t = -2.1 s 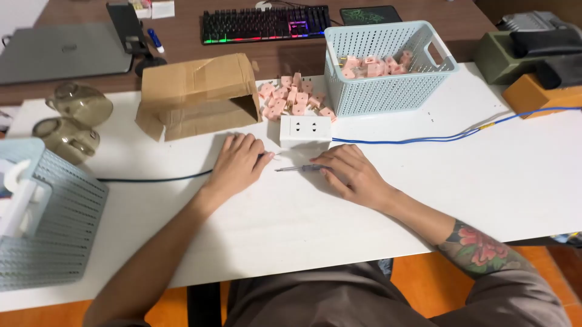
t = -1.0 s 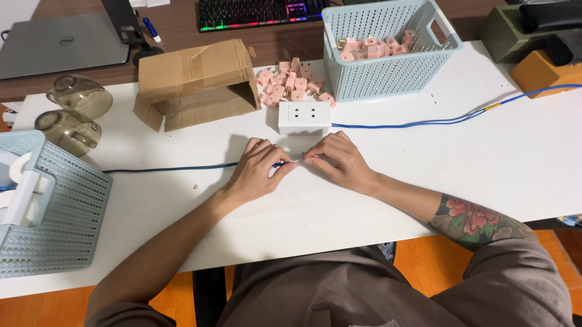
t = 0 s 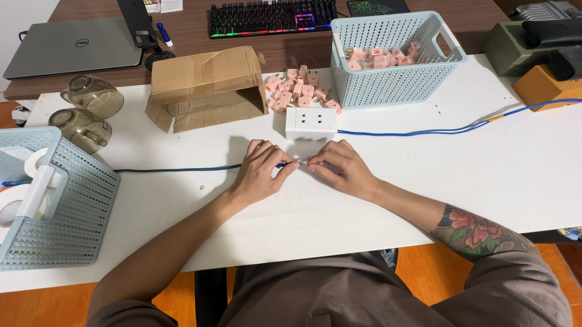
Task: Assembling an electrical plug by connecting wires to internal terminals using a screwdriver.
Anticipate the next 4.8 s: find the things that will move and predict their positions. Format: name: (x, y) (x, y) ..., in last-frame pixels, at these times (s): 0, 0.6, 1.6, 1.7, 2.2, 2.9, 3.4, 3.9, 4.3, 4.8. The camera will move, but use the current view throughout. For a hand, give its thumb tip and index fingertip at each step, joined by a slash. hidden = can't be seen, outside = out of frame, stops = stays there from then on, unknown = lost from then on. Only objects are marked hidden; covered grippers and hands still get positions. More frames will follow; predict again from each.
clear-handled tester screwdriver: hidden hidden (325, 154) (331, 151) (356, 120) (339, 148) (342, 146) (333, 160) (328, 159) (321, 158)
pink plug body with brass pins: (286, 85) (286, 85) (308, 88) (309, 88) (314, 79) (313, 167) (321, 169) (318, 176) (315, 176) (314, 179)
pink plug cover: hidden hidden hidden hidden (309, 78) (312, 169) (319, 173) (316, 179) stops
left hand: (296, 164)/(289, 163) (297, 163)/(289, 162) (307, 90)/(303, 81) (311, 91)/(305, 82) (306, 84)/(314, 64) (316, 177)/(312, 163) (317, 171)/(321, 166) (323, 187)/(318, 172) (322, 187)/(316, 172) (322, 190)/(314, 178)
right hand: (309, 167)/(310, 161) (313, 164)/(313, 160) (336, 159)/(338, 148) (341, 155)/(341, 143) (368, 126)/(371, 109) (341, 150)/(338, 134) (344, 146)/(344, 130) (328, 168)/(334, 149) (318, 170)/(332, 149) (321, 158)/(319, 143)

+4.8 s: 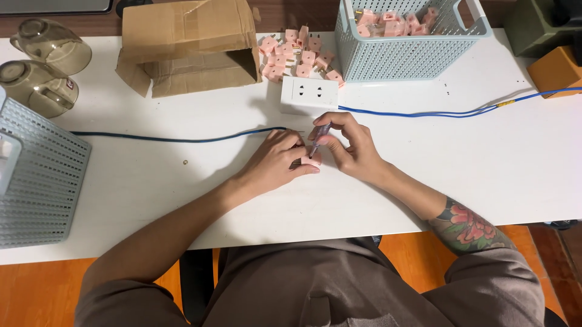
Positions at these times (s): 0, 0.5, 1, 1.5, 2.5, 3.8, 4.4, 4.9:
clear-handled tester screwdriver: (318, 139) (321, 148) (322, 149) (321, 146) (320, 144) (340, 128) (348, 119) (342, 159)
pink plug body with brass pins: (310, 162) (311, 165) (310, 163) (311, 160) (311, 160) (310, 159) (312, 156) (288, 126)
pink plug cover: (310, 160) (311, 163) (310, 161) (311, 158) (311, 158) (310, 158) (312, 154) (288, 126)
small metal screw: hidden hidden hidden hidden hidden (311, 158) (304, 155) (298, 152)
left hand: (316, 172)/(308, 157) (320, 175)/(316, 157) (315, 171)/(321, 152) (316, 170)/(313, 152) (313, 171)/(306, 154) (314, 169)/(311, 154) (309, 146)/(317, 136) (278, 118)/(289, 114)
right hand: (319, 139)/(318, 122) (324, 146)/(319, 135) (322, 152)/(316, 135) (324, 146)/(315, 128) (324, 145)/(316, 128) (345, 123)/(352, 100) (354, 118)/(365, 86) (315, 163)/(312, 162)

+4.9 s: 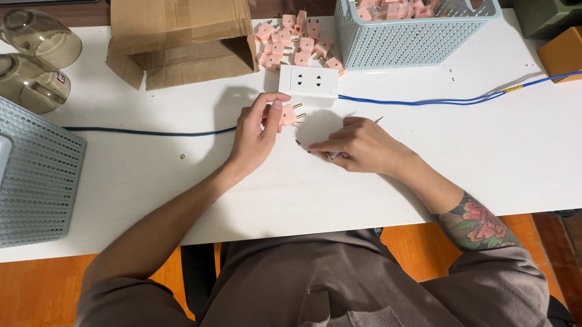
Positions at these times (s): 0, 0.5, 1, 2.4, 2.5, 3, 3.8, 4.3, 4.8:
clear-handled tester screwdriver: (344, 149) (337, 153) (341, 143) (332, 151) (333, 150) (347, 130) (348, 120) (343, 108) (334, 126)
pink plug body with brass pins: (287, 115) (288, 118) (295, 126) (304, 155) (305, 154) (306, 152) (304, 150) (305, 149) (309, 151)
pink plug cover: (287, 115) (288, 118) (295, 125) (305, 151) (305, 150) (320, 129) (326, 119) stops
small metal screw: (298, 143) (297, 142) (306, 129) hidden hidden hidden (309, 128) stops
left hand: (277, 107)/(288, 103) (279, 108)/(288, 103) (288, 116)/(297, 110) (309, 169)/(312, 132) (309, 168)/(310, 130) (306, 165)/(306, 124) (309, 160)/(308, 145) stops
right hand: (317, 153)/(313, 152) (310, 156)/(304, 156) (317, 142)/(315, 139) (308, 165)/(308, 143) (308, 163)/(309, 142) (324, 140)/(327, 120) (327, 129)/(337, 112) (338, 118)/(335, 93) (331, 130)/(329, 103)

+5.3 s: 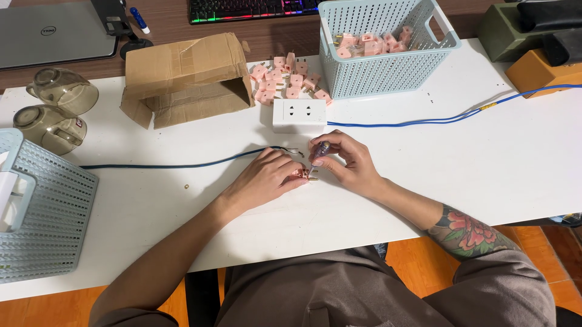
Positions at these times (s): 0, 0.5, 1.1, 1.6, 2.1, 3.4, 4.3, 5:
pink plug body with brass pins: (303, 174) (303, 174) (302, 174) (301, 174) (301, 174) (299, 162) (301, 163) (302, 166)
brass plug pin terminal: (311, 171) (311, 170) (311, 171) (311, 170) (311, 170) (310, 157) stops
left hand: (306, 182)/(301, 171) (305, 182)/(298, 172) (306, 183)/(298, 172) (306, 182)/(298, 170) (306, 181)/(300, 170) (306, 168)/(297, 159) stops
right hand: (313, 162)/(312, 141) (313, 163)/(315, 142) (312, 163)/(311, 139) (312, 159)/(315, 129) (316, 155)/(316, 124) (311, 148)/(307, 133) (315, 147)/(306, 125) (314, 155)/(305, 136)

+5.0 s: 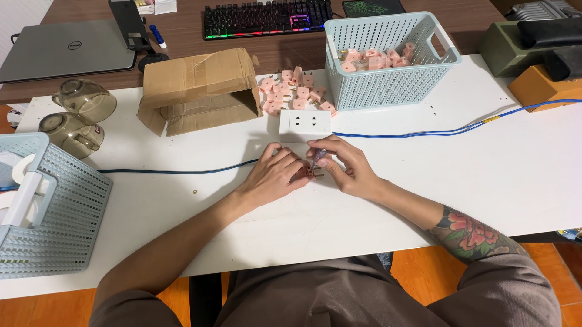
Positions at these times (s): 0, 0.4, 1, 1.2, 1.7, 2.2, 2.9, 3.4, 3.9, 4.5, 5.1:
clear-handled tester screwdriver: (317, 158) (315, 158) (332, 134) (327, 132) (324, 136) (317, 141) (318, 143) (310, 140) stops
left hand: (310, 177)/(303, 167) (311, 178)/(303, 168) (295, 171)/(294, 160) (290, 171)/(286, 160) (287, 167)/(287, 158) (288, 166)/(290, 155) (278, 146)/(277, 142) (289, 156)/(289, 150) (296, 164)/(298, 158) (292, 157)/(290, 161) (292, 156)/(289, 160)
right hand: (318, 161)/(310, 143) (318, 162)/(310, 139) (341, 137)/(348, 118) (336, 135)/(346, 121) (335, 146)/(333, 133) (336, 148)/(330, 144) (332, 149)/(327, 145) (311, 158)/(312, 147) (306, 159)/(309, 157) stops

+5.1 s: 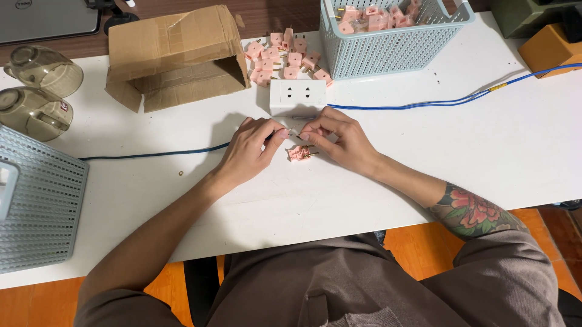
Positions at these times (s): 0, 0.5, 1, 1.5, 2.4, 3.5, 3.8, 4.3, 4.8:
brass plug pin terminal: (307, 147) (306, 147) (306, 146) (304, 143) (301, 142) (298, 140) (299, 139) (309, 130) (305, 135)
left hand: (285, 133)/(282, 137) (298, 161)/(289, 148) (298, 160)/(293, 149) (292, 144)/(291, 139) (296, 145)/(295, 144) (289, 142)/(294, 139) (291, 142)/(296, 139) (288, 133)/(288, 144) (288, 139)/(284, 149)
right hand: (305, 137)/(305, 133) (305, 151)/(309, 142) (312, 150)/(315, 145) (309, 147)/(311, 140) (304, 147)/(303, 142) (302, 142)/(300, 139) (299, 144)/(301, 139) (307, 134)/(307, 128) (305, 136)/(306, 132)

